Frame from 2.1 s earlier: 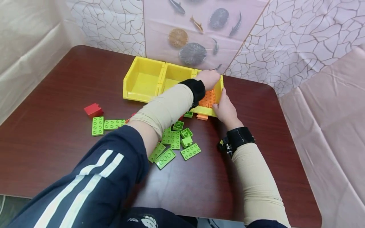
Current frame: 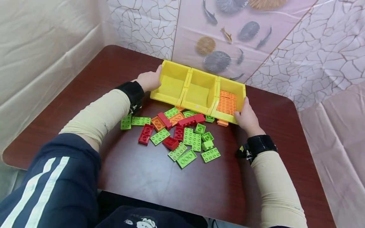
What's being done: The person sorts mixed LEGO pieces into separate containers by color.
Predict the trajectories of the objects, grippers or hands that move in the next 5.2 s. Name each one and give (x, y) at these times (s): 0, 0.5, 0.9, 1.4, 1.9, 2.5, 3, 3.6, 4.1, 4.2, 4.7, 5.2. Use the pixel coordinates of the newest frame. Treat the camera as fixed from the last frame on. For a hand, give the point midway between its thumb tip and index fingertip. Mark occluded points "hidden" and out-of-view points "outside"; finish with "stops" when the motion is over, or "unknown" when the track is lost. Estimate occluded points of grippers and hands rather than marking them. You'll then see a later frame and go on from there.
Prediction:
flat orange LEGO piece: (176, 118) (176, 118) (173, 121) (173, 122) (233, 99) (225, 105) stops
orange LEGO plate: (179, 109) (179, 109) (179, 109) (179, 109) (179, 109) (179, 109) (179, 109) (179, 109) (179, 109) (179, 109) (180, 118) (180, 118)
right hand: (246, 104) (201, 109) (174, 122) (175, 123) (231, 101) (222, 108) (222, 108) (205, 107) (184, 112) (184, 112) (185, 121) (181, 118)

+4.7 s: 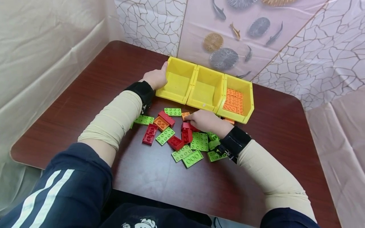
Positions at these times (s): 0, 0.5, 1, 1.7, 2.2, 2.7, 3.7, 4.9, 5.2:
orange LEGO plate: (186, 116) (186, 116) (186, 117) (224, 105) (236, 105) (230, 104) (234, 105) stops
right hand: (191, 120) (187, 117) (189, 117) (224, 108) (238, 108) (230, 107) (234, 125) (232, 128) (233, 129)

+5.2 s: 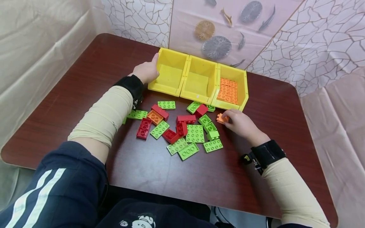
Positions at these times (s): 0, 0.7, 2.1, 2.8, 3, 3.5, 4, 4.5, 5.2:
small orange LEGO brick: (222, 118) (235, 99) (232, 98) stops
long orange LEGO brick: (155, 117) (155, 117) (155, 117) (154, 118) (154, 119) (155, 120) (161, 111) (219, 92) (227, 82)
right hand: (227, 120) (237, 102) (206, 102) (158, 118) (155, 119) (155, 120) (163, 110) (217, 91) (225, 84)

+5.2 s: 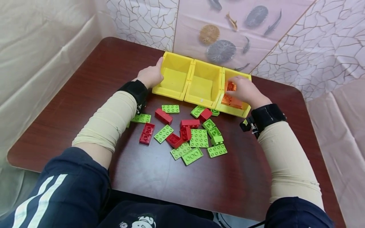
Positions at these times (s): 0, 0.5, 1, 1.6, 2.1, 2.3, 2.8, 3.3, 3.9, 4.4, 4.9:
red LEGO brick: (164, 117) (164, 117) (164, 117) (164, 117) (167, 118) (167, 119) (193, 99) (203, 90) (202, 95) stops
left hand: (165, 67) (165, 66) (165, 66) (169, 69) (171, 121) (171, 120) (195, 100) (206, 90) (203, 92) (202, 92) (202, 104)

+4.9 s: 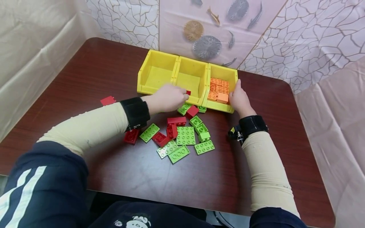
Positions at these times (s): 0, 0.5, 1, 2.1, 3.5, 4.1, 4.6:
red LEGO brick: (176, 121) (178, 121) (179, 121) (187, 90) (184, 89) stops
red LEGO brick: (132, 136) (132, 136) (132, 136) (132, 136) (131, 135) (134, 119) (169, 101)
left hand: (187, 101) (179, 121) (179, 122) (195, 90) (140, 129) (140, 123) (171, 105)

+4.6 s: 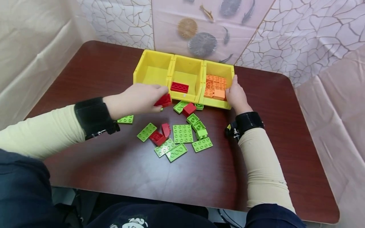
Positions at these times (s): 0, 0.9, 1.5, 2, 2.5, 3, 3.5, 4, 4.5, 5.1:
red LEGO brick: (163, 100) (187, 75) (184, 82) (182, 83) (180, 83) (180, 83) (180, 83) (180, 83) hidden hidden
red LEGO brick: (157, 139) (157, 139) (157, 139) (157, 139) (157, 139) (158, 139) (158, 139) (168, 109) (184, 79) (181, 79)
left hand: (166, 104) (188, 76) (186, 82) (188, 81) (182, 100) (161, 137) (162, 139) (173, 112) (189, 80) (186, 80)

